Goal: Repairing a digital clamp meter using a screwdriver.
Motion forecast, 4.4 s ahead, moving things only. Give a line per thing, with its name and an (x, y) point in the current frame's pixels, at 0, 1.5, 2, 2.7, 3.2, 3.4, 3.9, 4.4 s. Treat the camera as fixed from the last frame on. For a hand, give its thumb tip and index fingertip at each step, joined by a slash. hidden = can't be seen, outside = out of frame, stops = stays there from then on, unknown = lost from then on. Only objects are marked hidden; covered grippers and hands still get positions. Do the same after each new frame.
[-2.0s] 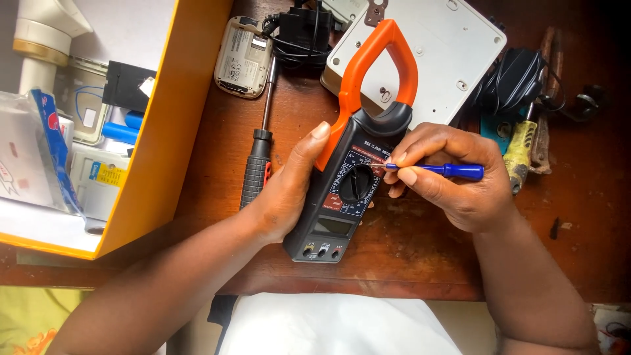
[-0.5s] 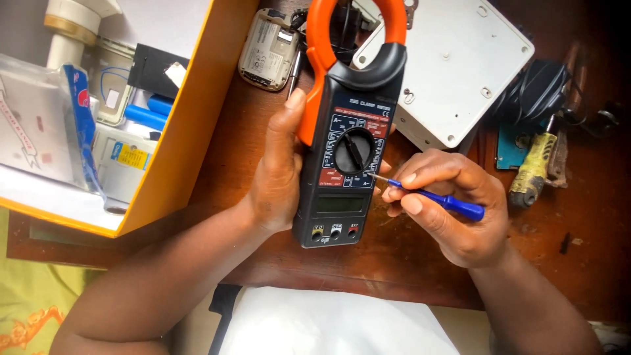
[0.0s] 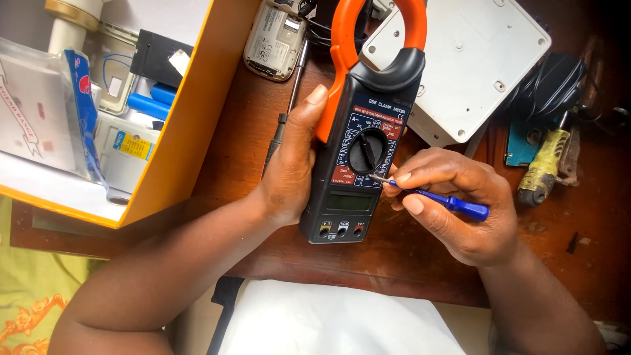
black and orange clamp meter: (375, 120) (369, 123) (371, 125) (381, 131) (383, 133) (387, 136) (395, 152) (397, 149)
small blue screwdriver: (438, 199) (408, 224) (409, 221) (425, 208) (433, 212) (430, 213) (454, 203) (471, 180)
left hand: (311, 90)/(383, 118) (316, 114)/(362, 136) (322, 118)/(371, 133) (343, 132)/(383, 119) (329, 112)/(383, 127) (334, 117)/(387, 129) (357, 139)/(400, 137) (357, 134)/(397, 141)
right hand: (413, 200)/(403, 182) (380, 204)/(389, 194) (379, 197)/(387, 188) (392, 181)/(403, 178) (401, 197)/(403, 184) (395, 199)/(398, 185) (416, 192)/(418, 184) (433, 169)/(437, 169)

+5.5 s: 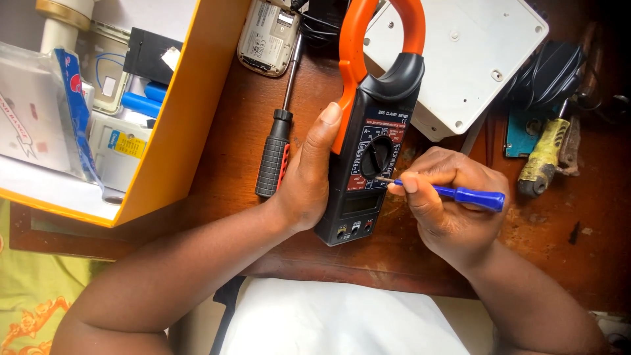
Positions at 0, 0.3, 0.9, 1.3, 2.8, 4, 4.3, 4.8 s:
black and orange clamp meter: (380, 126) (382, 131) (339, 95) (341, 99) (336, 102) (403, 9) (405, 8) (399, 7)
small blue screwdriver: (446, 191) (439, 193) (425, 186) (420, 191) (407, 209) (488, 128) (456, 127) (436, 134)
left hand: (328, 111)/(380, 118) (328, 107)/(383, 125) (258, 57)/(360, 74) (266, 66)/(359, 75) (244, 71)/(350, 72) outside outside outside
right hand: (401, 182)/(407, 188) (401, 196)/(401, 194) (401, 192)/(400, 182) (399, 192)/(396, 181) (398, 216)/(401, 203) (467, 138)/(471, 116) (444, 142)/(452, 119) (431, 152)/(437, 121)

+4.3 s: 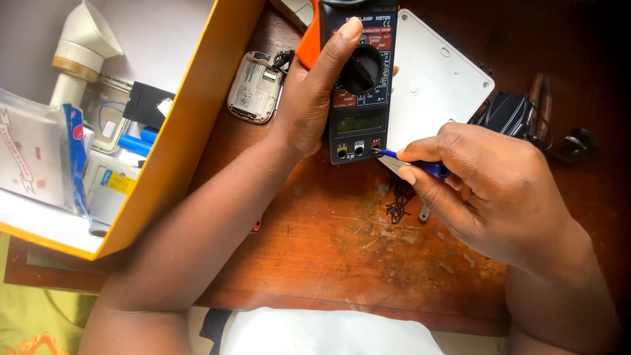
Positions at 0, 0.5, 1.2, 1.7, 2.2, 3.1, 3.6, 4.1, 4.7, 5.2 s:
small blue screwdriver: (414, 162) (395, 168) (371, 161) (374, 162) (375, 161) (371, 162) (374, 161) (375, 166) (362, 161) (379, 161)
left hand: (359, 27)/(374, 33) (344, 19)/(371, 32) (347, 19)/(368, 31) (345, 13)/(369, 29) (347, 14)/(369, 28) (346, 11)/(371, 33) (351, 14)/(368, 27) (343, 12)/(363, 27) (344, 18)/(360, 33) (340, 19)/(360, 30)
right hand: (406, 175)/(410, 155) (394, 185)/(393, 156) (386, 184)/(372, 168) (374, 180)/(373, 154) (372, 174)/(373, 148) (370, 174)/(368, 151) (367, 173)/(371, 147) (370, 181)/(385, 155) (349, 175)/(361, 149) (367, 166)/(384, 151)

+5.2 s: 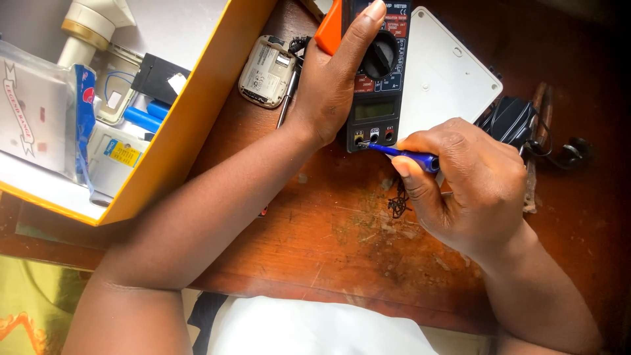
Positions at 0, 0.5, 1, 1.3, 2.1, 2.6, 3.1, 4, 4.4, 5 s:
small blue screwdriver: (402, 155) (386, 151) (396, 156) (396, 156) (435, 145) (417, 140) (420, 142) (428, 143) stops
left hand: (376, 13)/(389, 28) (372, 17)/(386, 26) (377, 14)/(388, 28) (379, 15)/(390, 29) outside/(393, 22) outside/(390, 23) stops
right hand: (390, 158)/(408, 145) (371, 162)/(387, 144) (383, 157)/(403, 145) (385, 157)/(404, 146) (429, 147)/(440, 135) (404, 146)/(418, 132) (403, 151)/(409, 135) (412, 149)/(420, 131) (422, 155)/(418, 146) (412, 150)/(422, 140)

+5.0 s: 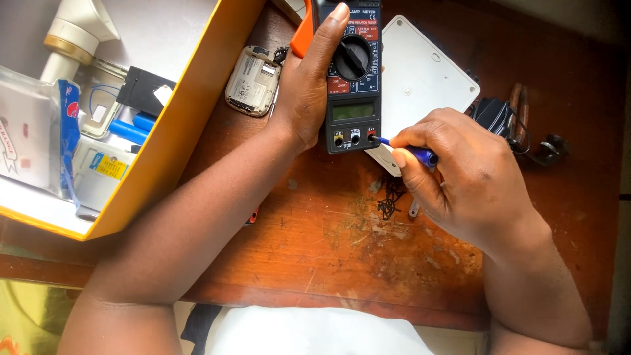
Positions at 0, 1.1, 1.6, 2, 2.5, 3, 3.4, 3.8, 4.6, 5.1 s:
black and orange clamp meter: (351, 56) (354, 59) (354, 59) (352, 60) (351, 61) (355, 64) (355, 65) (359, 66) (380, 78) (399, 107)
small blue screwdriver: (406, 149) (405, 155) (409, 150) (407, 154) (397, 152) (389, 156) (395, 158) (428, 116) (480, 98) (538, 91)
left hand: (344, 12)/(361, 29) (348, 18)/(361, 30) (348, 16)/(362, 25) (345, 17)/(360, 26) (343, 17)/(359, 27) (351, 23)/(361, 36) (351, 24)/(362, 37) (358, 29)/(366, 46) (363, 34)/(393, 69) (420, 113)/(406, 111)
right hand: (391, 154)/(400, 144) (384, 162)/(402, 150) (389, 156)/(403, 149) (388, 158)/(403, 152) (377, 157)/(392, 147) (367, 163)/(382, 149) (375, 161)/(385, 153) (410, 120)/(424, 117) (456, 84)/(463, 78) (496, 84)/(510, 82)

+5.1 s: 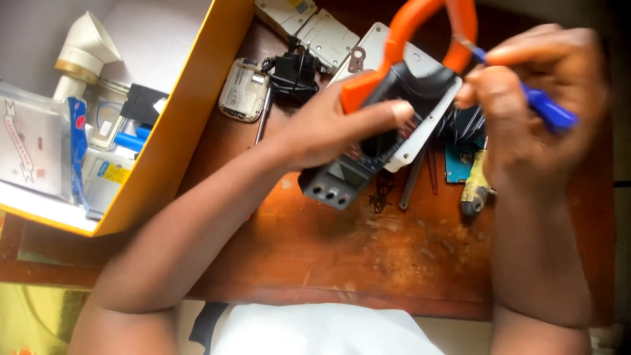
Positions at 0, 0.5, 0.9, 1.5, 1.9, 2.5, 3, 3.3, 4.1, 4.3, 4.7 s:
black and orange clamp meter: (389, 106) (396, 184) (391, 197) (389, 195) (388, 195) (387, 195) (386, 196) (386, 194) (383, 197) (387, 192) (372, 189)
small blue screwdriver: (521, 87) (492, 152) (459, 160) (440, 161) (431, 163) (428, 161) (424, 160) (418, 150) (422, 165) (464, 160) (489, 160)
left hand: (408, 112)/(398, 110) (398, 191)/(401, 183) (394, 200)/(395, 195) (390, 196)/(390, 195) (388, 194)/(390, 195) (387, 194)/(389, 195) (386, 195)/(388, 196) (385, 194)/(388, 193) (387, 206)/(383, 199) (387, 203)/(391, 180) (349, 166)/(368, 195)
right hand: (479, 81)/(493, 79) (466, 139)/(476, 134) (447, 157)/(448, 153) (426, 165)/(428, 162) (421, 164)/(421, 159) (422, 162)/(421, 155) (419, 162)/(417, 155) (419, 156)/(419, 147) (418, 168)/(418, 160) (456, 163)/(462, 158) (494, 161)/(490, 155)

